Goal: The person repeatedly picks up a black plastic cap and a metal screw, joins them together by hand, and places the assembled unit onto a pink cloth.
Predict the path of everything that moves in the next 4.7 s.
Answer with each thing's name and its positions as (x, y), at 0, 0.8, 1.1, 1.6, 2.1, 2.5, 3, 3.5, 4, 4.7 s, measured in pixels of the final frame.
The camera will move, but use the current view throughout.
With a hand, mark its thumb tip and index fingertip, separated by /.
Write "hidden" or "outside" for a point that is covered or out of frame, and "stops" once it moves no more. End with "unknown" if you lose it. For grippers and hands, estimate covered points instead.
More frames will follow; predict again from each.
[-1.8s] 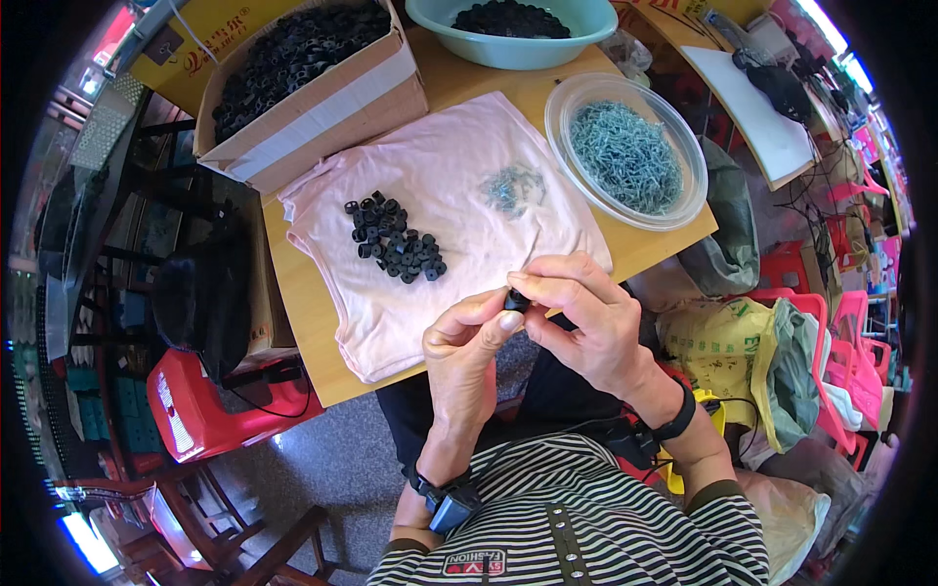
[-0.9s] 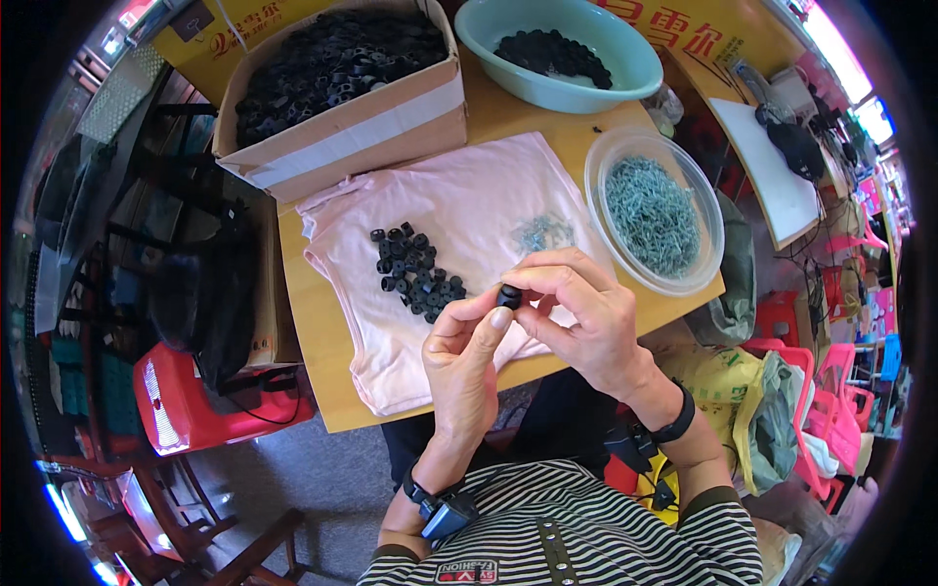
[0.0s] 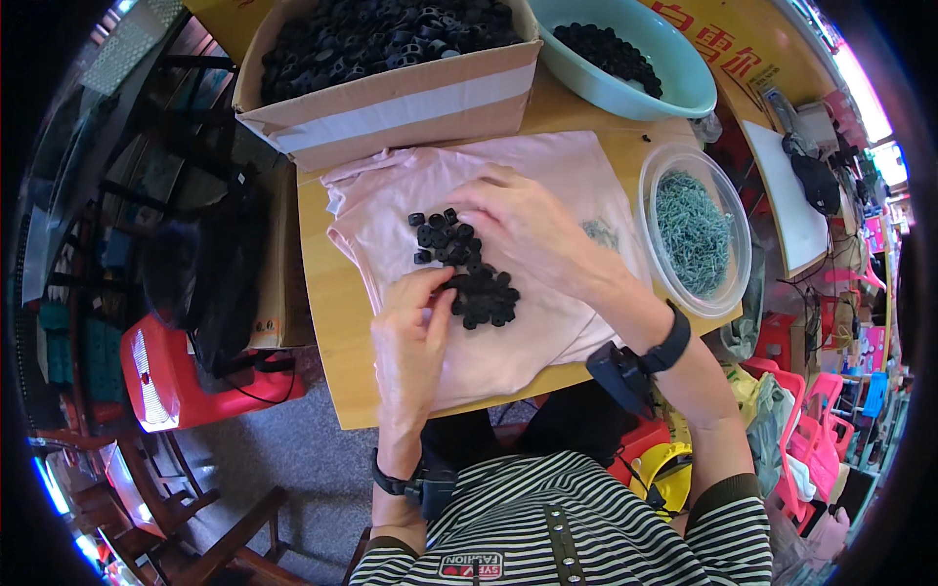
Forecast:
small black plastic insert: hidden hidden (503, 256) (565, 287) (561, 303) (561, 301) (560, 298) stops
handful of black plastic caps: hidden hidden hidden hidden hidden (401, 12) (393, 13) outside (474, 203) (472, 234)
left hand: (446, 295)/(444, 272) (428, 259)/(440, 230) (443, 282)/(451, 252) (508, 257)/(510, 238) (454, 45)/outside (430, 44)/outside (408, 32)/(394, 6) outside (498, 215)/(483, 190) (496, 239)/(482, 204)
right hand: (473, 211)/(460, 199) (505, 236)/(503, 217) (512, 261)/(511, 247) (572, 301)/(575, 286) (565, 317)/(568, 305) (566, 315)/(569, 303) (564, 314)/(568, 300) (565, 312)/(567, 298) stops

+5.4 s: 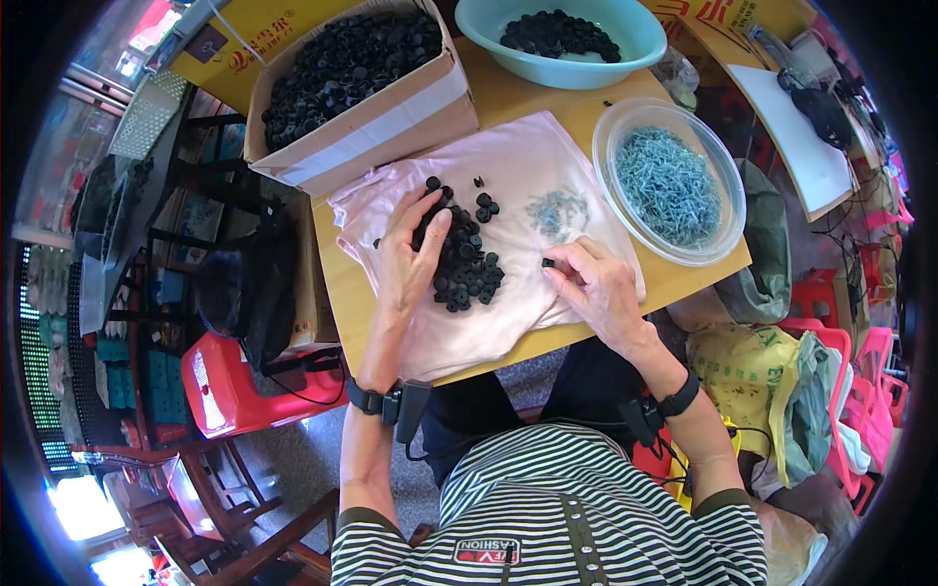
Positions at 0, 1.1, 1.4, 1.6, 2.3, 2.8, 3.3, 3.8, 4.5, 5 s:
small black plastic insert: (548, 262) (547, 263) (547, 266) (544, 264) (566, 260) (574, 250) (590, 260) (581, 256) stops
handful of black plastic caps: (447, 223) (455, 226) (471, 214) (472, 214) hidden hidden hidden hidden hidden hidden
small metal screw: hidden hidden hidden hidden hidden hidden hidden (539, 245) (538, 258) (560, 306)
left hand: (442, 214)/(436, 194) (435, 197)/(433, 179) (478, 200)/(463, 172) (488, 214)/(485, 193) (537, 244)/(544, 224) (535, 251)/(538, 232) (535, 263)/(543, 248) (530, 254)/(529, 242) (523, 265)/(522, 252) (552, 320)/(550, 301)
right hand: (553, 276)/(554, 259) (551, 277)/(553, 263) (550, 280)/(552, 266) (547, 280)/(549, 266) (564, 278)/(566, 261) (572, 262)/(576, 249) (589, 272)/(593, 256) (574, 274)/(576, 249) (559, 271)/(561, 257) (567, 316)/(570, 306)

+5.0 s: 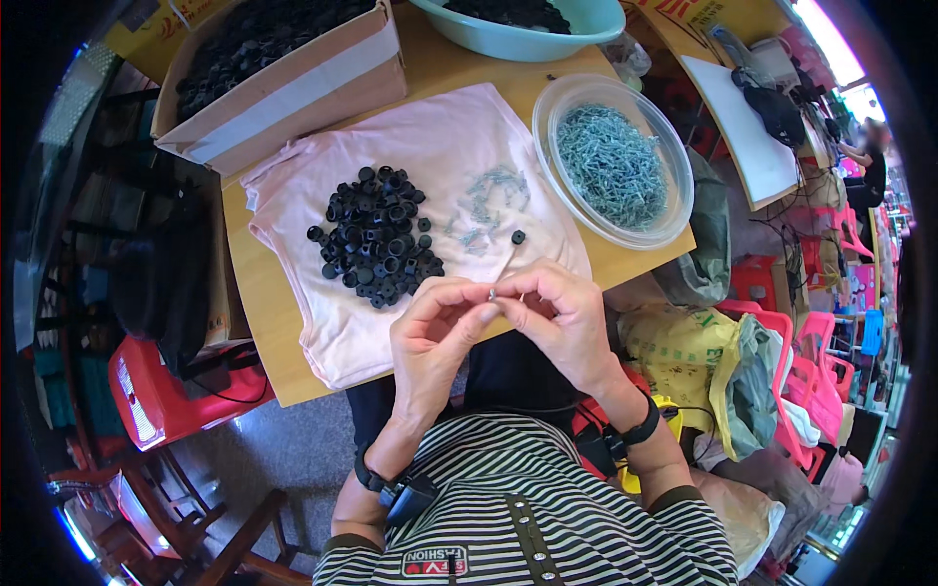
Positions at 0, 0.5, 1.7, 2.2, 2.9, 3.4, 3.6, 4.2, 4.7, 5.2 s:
small black plastic insert: (517, 237) (517, 239) (512, 303) (498, 297) (488, 274) (535, 266) (575, 266) (544, 289) (532, 272) (556, 265)
small metal screw: (492, 293) (499, 301) (504, 299) (498, 303) (485, 283) (530, 267) (573, 262) (531, 292) (521, 278) (554, 270)
round black plastic cap: (315, 233) (315, 233) (315, 233) (315, 233) (322, 234) (319, 251) (420, 275) (498, 299) (492, 287) (487, 293)
left hand: (484, 309)/(482, 288) (489, 311)/(489, 303) (488, 317)/(496, 302) (485, 318)/(488, 297) (322, 248)/(318, 227) (324, 262)/(313, 242) (424, 293)/(417, 253) (497, 321)/(486, 286) (492, 309)/(482, 270) (483, 311)/(472, 276)
right hand: (501, 305)/(504, 293) (526, 253)/(528, 235) (520, 311)/(507, 287) (514, 309)/(501, 283) (505, 285)/(492, 266) (556, 270)/(523, 250) (596, 270)/(555, 249) (559, 304)/(541, 266) (549, 285)/(530, 251) (580, 268)/(543, 242)

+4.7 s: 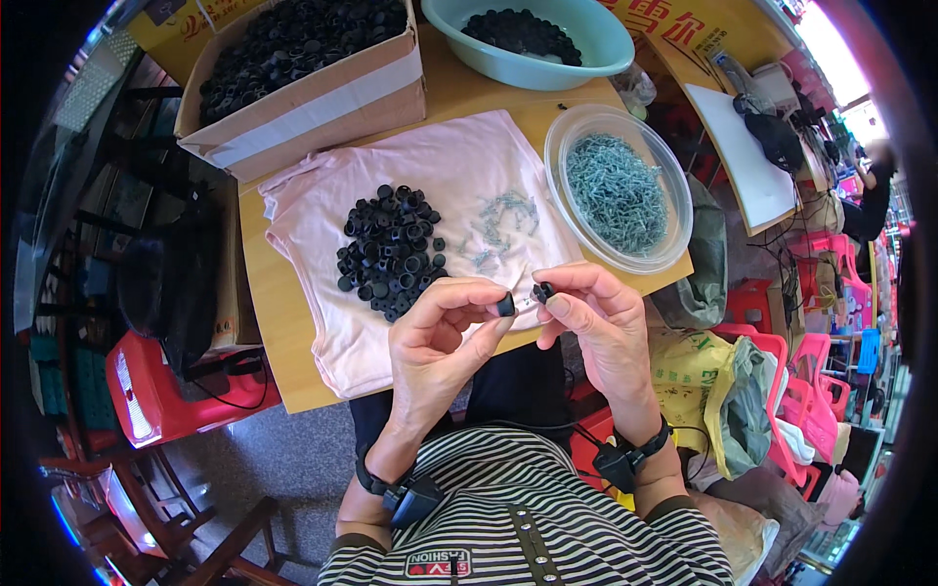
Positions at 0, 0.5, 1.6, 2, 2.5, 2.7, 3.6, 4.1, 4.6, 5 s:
small black plastic insert: (542, 292) (565, 285) (500, 313) (508, 311) (507, 305) (506, 310) (511, 304) (572, 55) hidden hidden
small metal screw: (531, 297) (562, 291) hidden hidden hidden hidden hidden hidden hidden hidden
round black plastic cap: (504, 305) (500, 310) (500, 319) (506, 315) (506, 311) (505, 315) (509, 307) (570, 54) hidden hidden
left hand: (501, 326)/(494, 289) (494, 327)/(485, 294) (487, 341)/(474, 307) (493, 340)/(486, 312) (500, 334)/(488, 313) (499, 334)/(489, 317) (500, 326)/(487, 310) (383, 289)/(386, 268) (368, 297)/(366, 279) (425, 267)/(422, 253)
right hand: (556, 305)/(540, 273) (585, 289)/(552, 265) (525, 335)/(516, 303) (526, 323)/(518, 295) (512, 327)/(514, 290) (514, 327)/(514, 294) (515, 322)/(518, 292) (569, 67)/(581, 54) (460, 233)/(469, 226) (452, 257)/(454, 241)

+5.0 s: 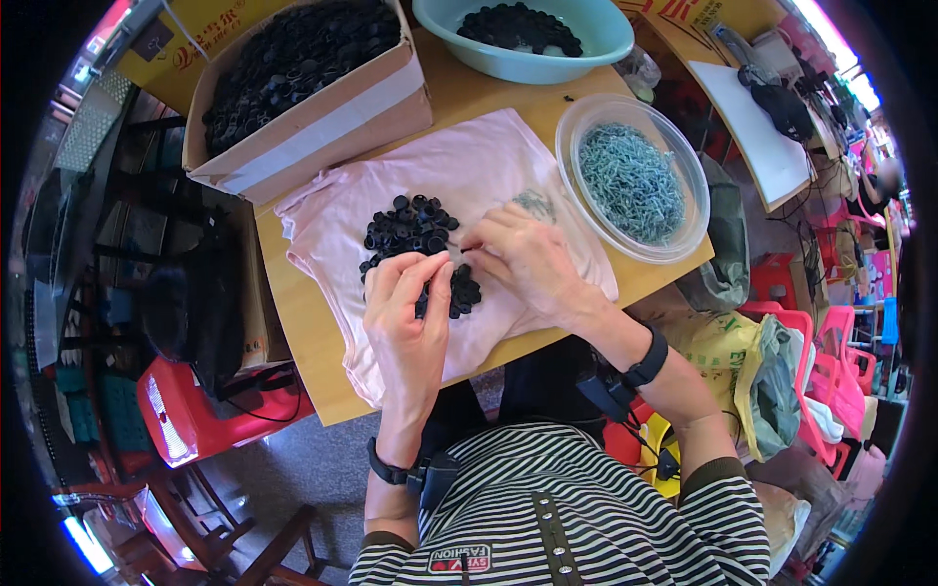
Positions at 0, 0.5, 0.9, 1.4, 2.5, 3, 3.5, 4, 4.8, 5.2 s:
small black plastic insert: (462, 249) (509, 268) (544, 283) (550, 283) (571, 290) (591, 284) (594, 287) (567, 291) (565, 308) (537, 344)
small metal screw: hidden hidden hidden (520, 298) (567, 291) (593, 289) (598, 292) (562, 299) (551, 312) (526, 348)
round black plastic cap: hidden hidden hidden hidden hidden hidden hidden hidden (478, 318) (505, 344)
left hand: (447, 274)/(442, 261) (472, 259)/(469, 253) (466, 262)/(466, 253) (515, 308)/(509, 302) (540, 327)/(523, 298) (494, 341)/(491, 331) (492, 347)/(491, 339) (435, 307)/(420, 290) (485, 338)/(463, 307) (510, 366)/(497, 326)
right hand: (472, 261)/(473, 245) (547, 294)/(550, 285) (554, 296)/(549, 281) (562, 289)/(545, 275) (583, 297)/(559, 278) (609, 290)/(577, 264) (616, 279)/(583, 268) (589, 290)/(560, 273) (580, 315)/(561, 288) (553, 345)/(533, 328)

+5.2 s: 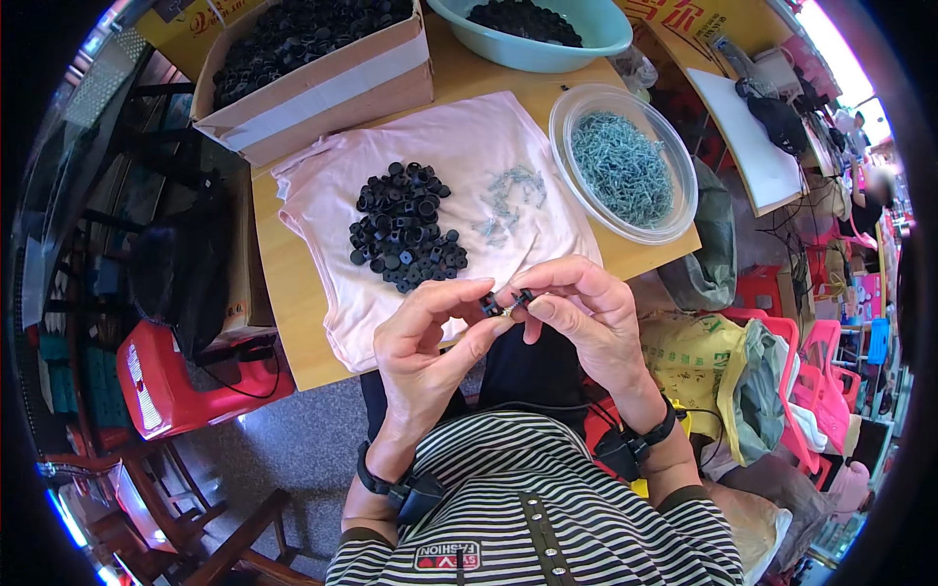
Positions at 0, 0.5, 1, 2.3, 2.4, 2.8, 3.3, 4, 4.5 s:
small black plastic insert: (523, 297) (534, 280) (541, 277) (504, 290) (504, 287) (509, 288) (502, 244) hidden hidden
small metal screw: (511, 306) (521, 287) (526, 281) (516, 291) (515, 292) hidden hidden hidden hidden
round black plastic cap: (491, 305) (492, 293) (489, 291) (498, 293) (498, 291) (506, 292) (500, 246) hidden hidden
left hand: (495, 329)/(484, 284) (489, 315)/(482, 279) (484, 309)/(480, 273) (493, 320)/(480, 286) (495, 319)/(482, 285) (504, 315)/(494, 294) (468, 280)/(467, 256) (382, 271)/(387, 259) (440, 244)/(438, 234)
right hand: (539, 304)/(520, 286) (551, 290)/(536, 263) (554, 281)/(542, 256) (516, 301)/(513, 264) (511, 309)/(511, 266) (513, 305)/(513, 263) (519, 254)/(514, 222) (483, 239)/(469, 220) (483, 249)/(475, 231)

